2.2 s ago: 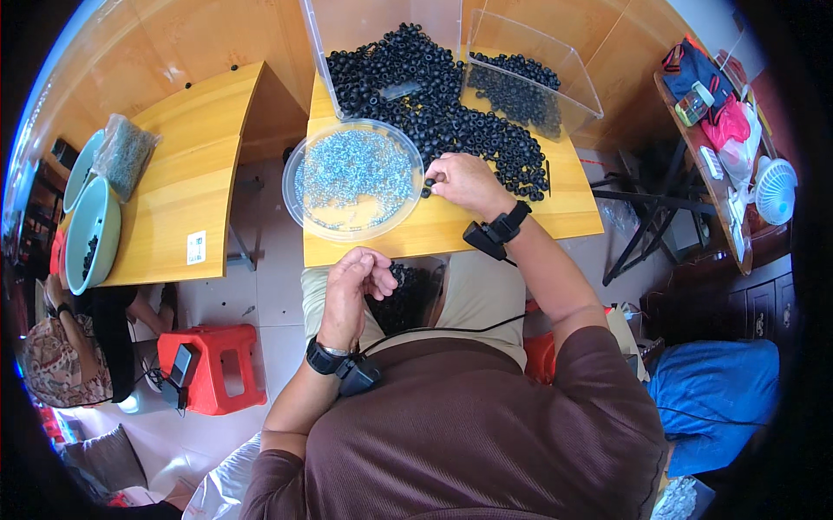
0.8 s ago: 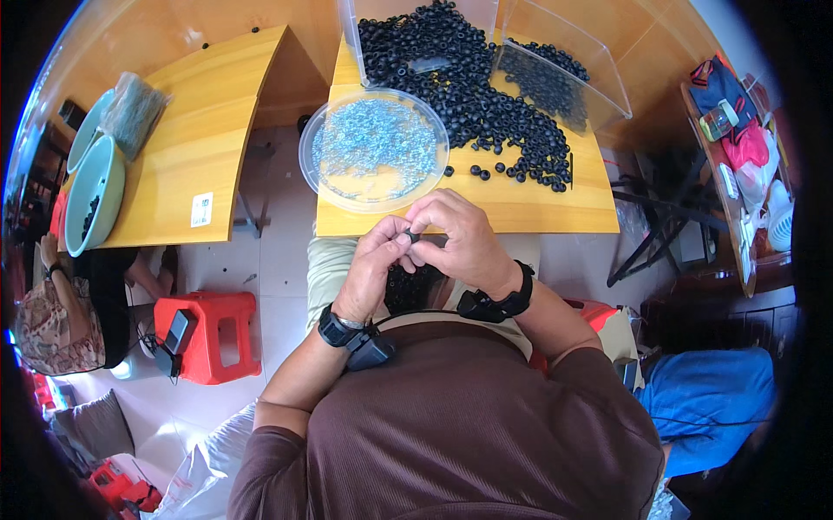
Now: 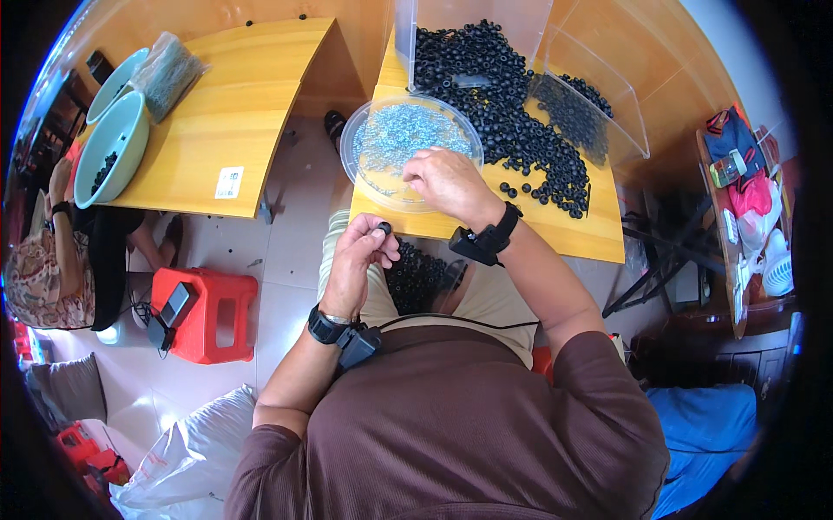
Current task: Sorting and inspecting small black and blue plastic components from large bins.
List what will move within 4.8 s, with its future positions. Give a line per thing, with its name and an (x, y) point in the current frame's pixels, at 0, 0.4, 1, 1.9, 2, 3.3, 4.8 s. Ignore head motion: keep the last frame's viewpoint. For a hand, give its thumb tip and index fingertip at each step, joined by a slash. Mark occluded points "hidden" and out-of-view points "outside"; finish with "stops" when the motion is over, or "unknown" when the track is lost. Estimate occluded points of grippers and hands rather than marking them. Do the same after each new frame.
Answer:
round black plastic housing: (385, 227) (385, 229) (411, 215) (414, 221) (413, 221) (439, 233) (438, 225)
small silvery blue spring: hidden (406, 172) (428, 178) hidden hidden hidden hidden
left hand: (379, 229)/(384, 229) (378, 230)/(386, 231) (407, 216)/(415, 216) (410, 221)/(419, 220) (408, 222)/(416, 221) (431, 233)/(439, 232) (432, 224)/(442, 224)
right hand: (417, 182)/(412, 182) (421, 172)/(410, 169) (436, 180)/(426, 178) (438, 234)/(432, 206) (448, 225)/(443, 200) (454, 212)/(442, 210) (447, 236)/(454, 213)

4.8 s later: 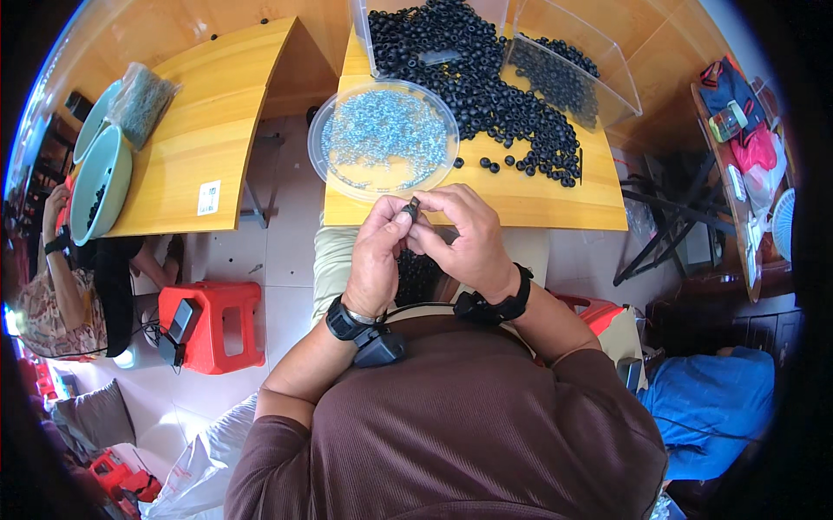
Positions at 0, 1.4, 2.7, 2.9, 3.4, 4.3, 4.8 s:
round black plastic housing: (410, 213) (431, 225) hidden hidden hidden hidden hidden
round black plastic housing: hidden hidden hidden (500, 135) (439, 208) (366, 225) (371, 223)
left hand: (403, 212)/(415, 211) (418, 221)/(438, 246) (407, 219)/(424, 233) (407, 218)/(424, 232) (420, 209)/(440, 210) (356, 223)/(367, 228) (362, 222)/(373, 227)
right hand: (421, 223)/(423, 199) (438, 230)/(437, 212) (505, 146)/(507, 140) (504, 142)/(500, 132) (439, 217)/(449, 200) (409, 162)/(407, 163) (398, 159)/(398, 159)

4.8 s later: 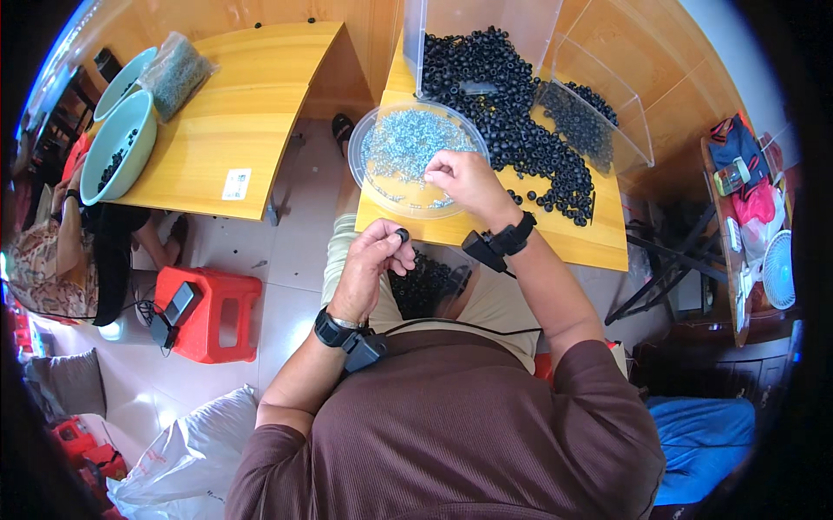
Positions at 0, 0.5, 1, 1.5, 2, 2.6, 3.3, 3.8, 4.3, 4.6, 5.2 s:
round black plastic housing: (402, 235) (435, 228) (432, 234) (429, 240) (437, 234) (457, 239) (454, 238) (452, 237) (454, 234) (461, 240) (460, 242)
small silvery blue spring: (424, 178) (439, 213) hidden hidden hidden hidden hidden hidden hidden hidden hidden
left hand: (395, 233)/(403, 239) (428, 224)/(437, 231) (435, 238)/(445, 240) (425, 239)/(430, 246) (430, 235)/(437, 236) (452, 240)/(456, 239) (448, 238)/(454, 240) (447, 236)/(455, 237) (447, 231)/(456, 236) (454, 237)/(466, 243) (452, 240)/(468, 245)
right hand: (430, 178)/(430, 178) (441, 205)/(437, 210) (443, 228)/(447, 229) (483, 191)/(485, 192) (513, 174)/(517, 175) (479, 218)/(470, 217) (472, 220)/(464, 219) (463, 228)/(459, 226) (455, 245)/(467, 217) (460, 246)/(470, 224) (462, 250)/(468, 232)

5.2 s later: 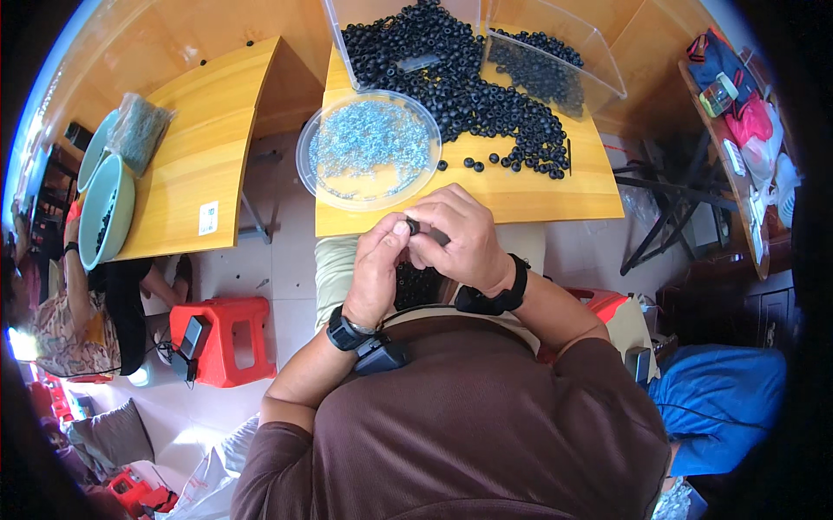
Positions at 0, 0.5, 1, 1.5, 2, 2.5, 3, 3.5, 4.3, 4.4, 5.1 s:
left hand: (402, 226)/(424, 227) (402, 228)/(421, 230) (380, 217)/(402, 223) (308, 166)/(323, 165) (351, 155)/(370, 160) (394, 171)/(400, 181) (305, 212)/(323, 219) (119, 218)/(131, 212) (209, 166)/(228, 164) (216, 160)/(237, 158) (224, 184)/(232, 189)
right hand: (418, 233)/(414, 215) (417, 229)/(417, 210) (505, 62)/(511, 42) (389, 299)/(351, 243) (360, 325)/(338, 276) (341, 334)/(336, 285) (502, 154)/(506, 146) (539, 165)/(540, 155) (512, 182)/(513, 177) (512, 180)/(513, 175) (483, 192)/(485, 190)

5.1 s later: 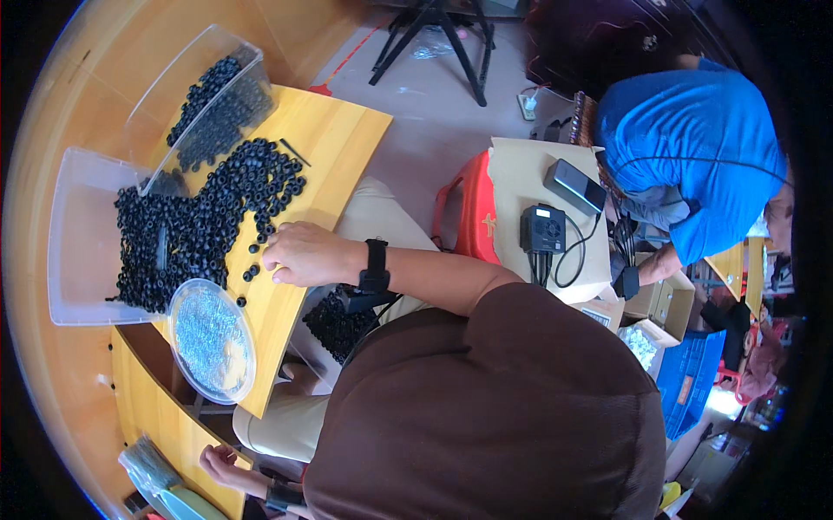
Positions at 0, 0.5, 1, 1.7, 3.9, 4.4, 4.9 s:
left hand: (205, 451)/(211, 445) (236, 415)/(235, 411) (197, 396)/(204, 391) (240, 406)/(250, 399) (252, 407)/(262, 397) (249, 430)/(254, 419) (264, 434)/(269, 423)
right hand: (279, 278)/(280, 271) (269, 282)/(268, 275) (298, 468)/(273, 465) (241, 353)/(230, 346) unknown

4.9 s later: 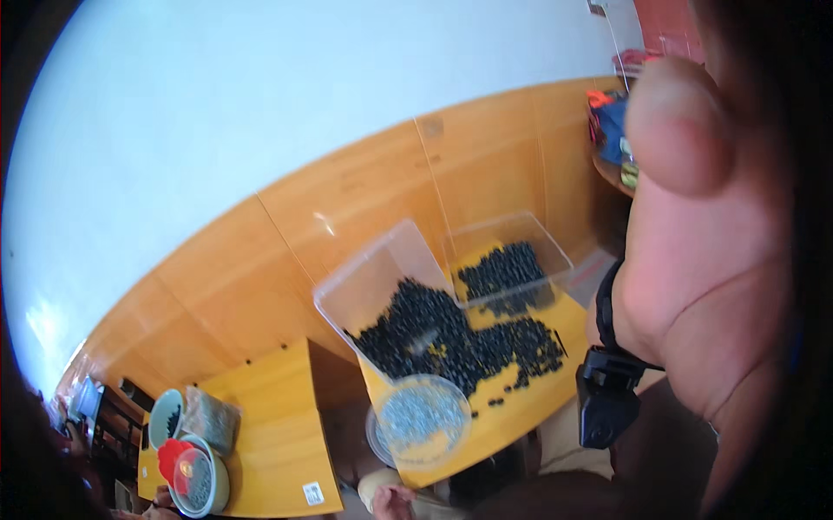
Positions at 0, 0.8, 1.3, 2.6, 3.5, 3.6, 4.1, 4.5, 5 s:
round black plastic housing: hidden hidden hidden (456, 454) (411, 471) (413, 470) (427, 468) (428, 466) hidden
small silvery blue spring: hidden hidden hidden hidden hidden hidden (429, 439) (431, 437) (432, 469)
left hand: (384, 492)/(393, 489) (378, 486)/(390, 484) (383, 474)/(399, 473) (450, 455)/(462, 453) (404, 474)/(415, 472) (406, 473)/(417, 471) (421, 470)/(433, 468) (421, 469)/(433, 465) (432, 471)/(445, 469)
right hand: (747, 375)/(762, 342) (477, 433)/(435, 260) (493, 401)/(491, 393) (459, 457)/(454, 450) (420, 445)/(414, 444) (424, 438)/(415, 437) (437, 435)/(430, 434) (434, 433)/(431, 435) (433, 465)/(435, 466)

